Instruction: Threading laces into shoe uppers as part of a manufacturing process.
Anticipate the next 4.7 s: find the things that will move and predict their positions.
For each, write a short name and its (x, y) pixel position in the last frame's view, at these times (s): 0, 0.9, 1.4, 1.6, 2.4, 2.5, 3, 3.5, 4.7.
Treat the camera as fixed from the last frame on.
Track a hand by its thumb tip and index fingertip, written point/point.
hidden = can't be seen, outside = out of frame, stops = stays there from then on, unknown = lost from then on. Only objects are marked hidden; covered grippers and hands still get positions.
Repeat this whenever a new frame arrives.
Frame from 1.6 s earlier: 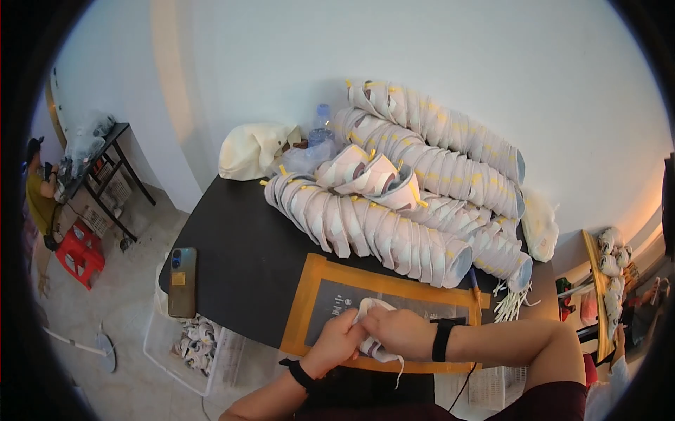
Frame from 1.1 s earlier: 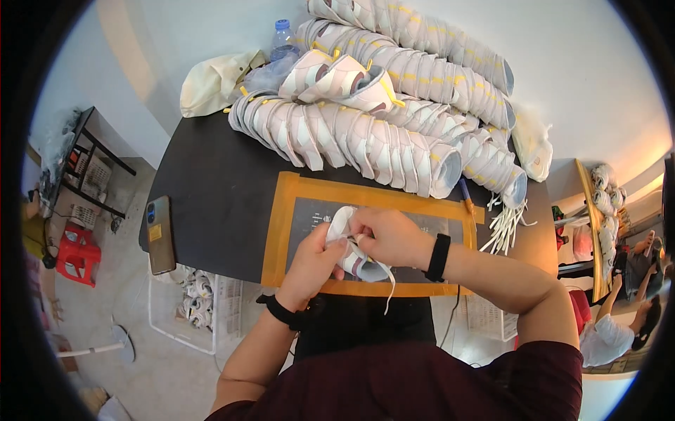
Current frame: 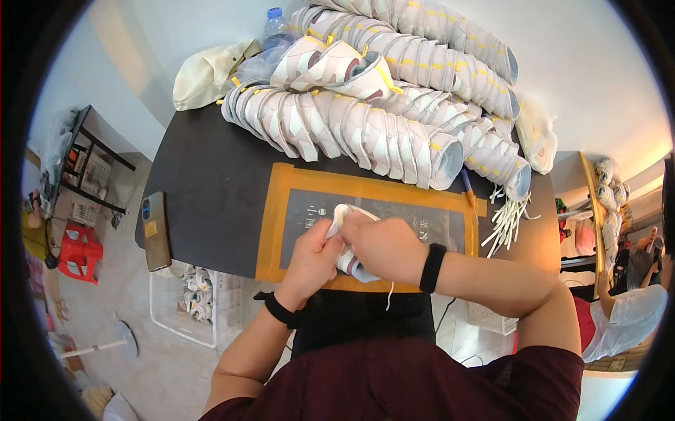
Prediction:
white and mauve shoe upper: (350, 244) (358, 246) (397, 310) (391, 320) (395, 319) (388, 321) (381, 319) (393, 320) (369, 291)
white shoelace: (390, 293) (366, 274) hidden hidden hidden hidden (384, 335) (410, 311) (377, 326)
thin metal lacing hook: hidden (388, 250) (412, 312) (410, 321) (410, 332) (399, 328) (388, 335) hidden hidden
left hand: (343, 236)/(340, 240) (345, 242)/(348, 237) (368, 323)/(392, 321) (367, 334)/(386, 334) (375, 345)/(388, 342) (371, 344)/(383, 342) (369, 347)/(381, 346) (374, 352)/(387, 350) (370, 307)/(371, 295)
right hand: (355, 247)/(352, 233) (398, 255)/(396, 246) (417, 311)/(409, 303) (419, 320)/(409, 313) (404, 337)/(401, 329) (403, 333)/(400, 324) (391, 329)/(391, 328) (420, 282)/(429, 280) (383, 313)/(379, 297)

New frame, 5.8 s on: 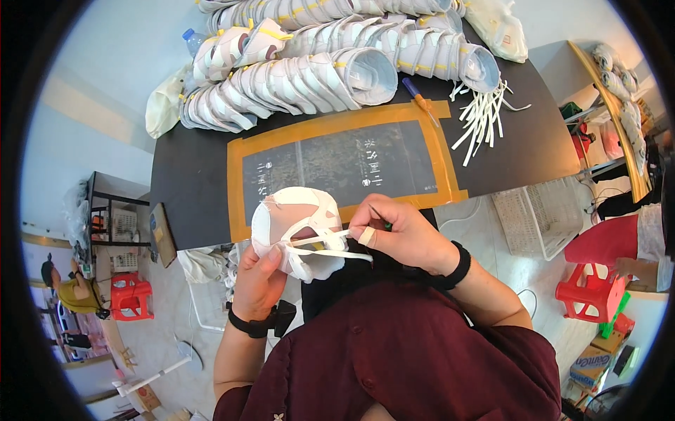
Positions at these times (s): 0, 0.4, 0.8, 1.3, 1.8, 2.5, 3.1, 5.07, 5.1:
white and mauve shoe upper: (298, 232) (299, 231) (299, 232) (299, 232) (295, 242) (298, 236) (317, 227) (302, 243) (304, 247)
white shoelace: (314, 244) (317, 242) (315, 244) (318, 252) (348, 245) (324, 251) hidden (318, 260) (321, 261)
thin metal lacing hook: (378, 216) (380, 214) (380, 210) (367, 262) (392, 233) (367, 244) (345, 254) hidden hidden
right hand: (354, 234)/(355, 234) (357, 232)/(355, 231) (358, 223)/(355, 225) (351, 274)/(352, 261) (368, 242)/(374, 241) (373, 234)/(376, 226) (330, 259)/(335, 249) (335, 275)/(337, 264) (339, 272)/(340, 262)

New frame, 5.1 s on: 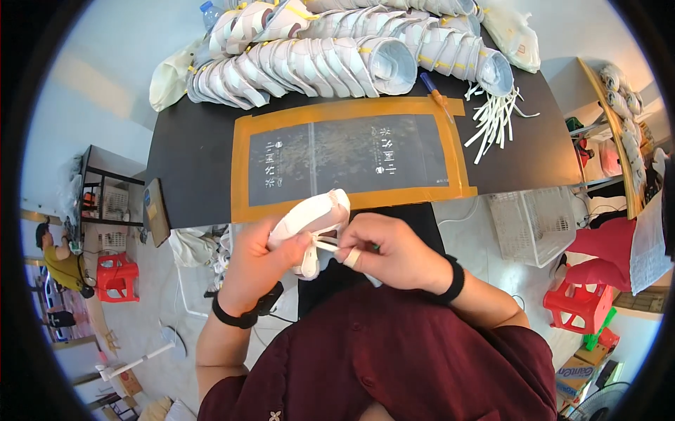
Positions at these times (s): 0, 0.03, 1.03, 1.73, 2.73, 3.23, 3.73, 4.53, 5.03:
white and mauve shoe upper: (310, 226) (311, 230) (272, 167) (296, 196) (322, 242) (308, 171) (311, 176) (305, 186) (307, 187)
white shoelace: (326, 244) (329, 246) (320, 162) (284, 220) (331, 209) (332, 180) (340, 193) (324, 198) (325, 200)
thin metal lacing hook: hidden hidden hidden (359, 193) (375, 179) (383, 172) hidden hidden hidden
left hand: (301, 235)/(304, 223) (303, 235)/(306, 224) (241, 202)/(275, 146) (262, 199)/(288, 165) (315, 244)/(326, 211) (302, 187)/(304, 162) (313, 195)/(312, 169) (314, 208)/(305, 180) (320, 210)/(312, 189)
right hand: (343, 261)/(345, 250) (347, 258)/(348, 248) (330, 131)/(315, 135) (333, 205)/(330, 199) (346, 239)/(348, 236) (347, 180)/(352, 178) (337, 196)/(340, 193) (330, 202)/(332, 199) (329, 203)/(334, 200)

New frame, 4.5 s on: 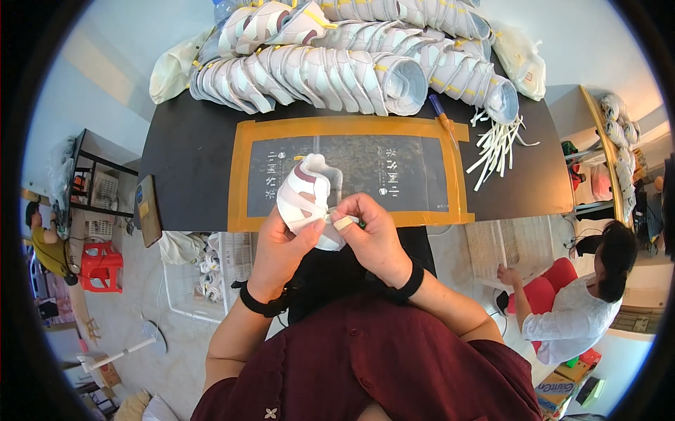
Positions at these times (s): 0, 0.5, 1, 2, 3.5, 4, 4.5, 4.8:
white and mauve shoe upper: (311, 201) (313, 203) (308, 200) (293, 169) (302, 174) stops
white shoelace: (328, 215) (329, 217) (331, 216) (316, 161) (333, 185) stops
thin metal lacing hook: hidden hidden hidden (409, 228) (337, 205) (330, 202) stops
left hand: (318, 225)/(311, 195) (324, 228)/(317, 205) (321, 223)/(313, 199) (288, 175)/(282, 155) (309, 193)/(306, 176) (311, 200)/(308, 184) stops
right hand: (334, 219)/(337, 216) (334, 221)/(338, 217) (344, 213)/(349, 207) (417, 245)/(412, 232) (340, 215)/(337, 204) (338, 209)/(330, 198) (337, 210)/(324, 200) (337, 211)/(324, 200)

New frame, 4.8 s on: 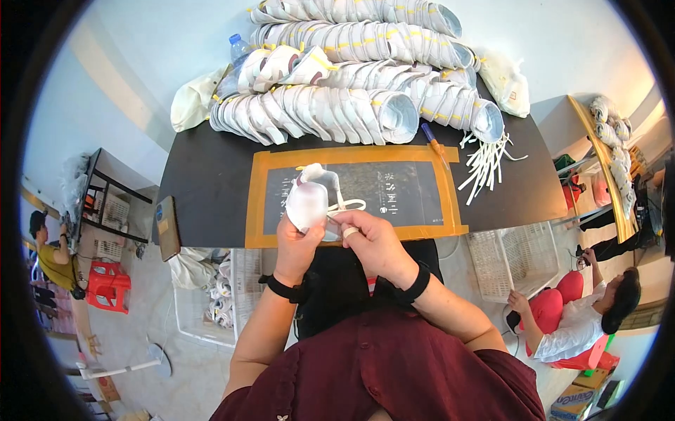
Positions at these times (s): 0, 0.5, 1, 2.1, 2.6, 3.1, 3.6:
white and mauve shoe upper: (313, 201) (321, 196) (324, 198) (319, 193) (301, 191) (308, 188) (303, 190)
left hand: (321, 221)/(318, 207) (325, 216)/(328, 203) (332, 217)/(330, 203) (324, 206)/(319, 206) (308, 207)/(309, 196) (312, 201)/(311, 202) (310, 209)/(303, 202)
right hand: (344, 229)/(332, 219) (352, 220)/(344, 217) (349, 220)/(345, 215) (329, 205)/(333, 198) (316, 208)/(315, 200) stops

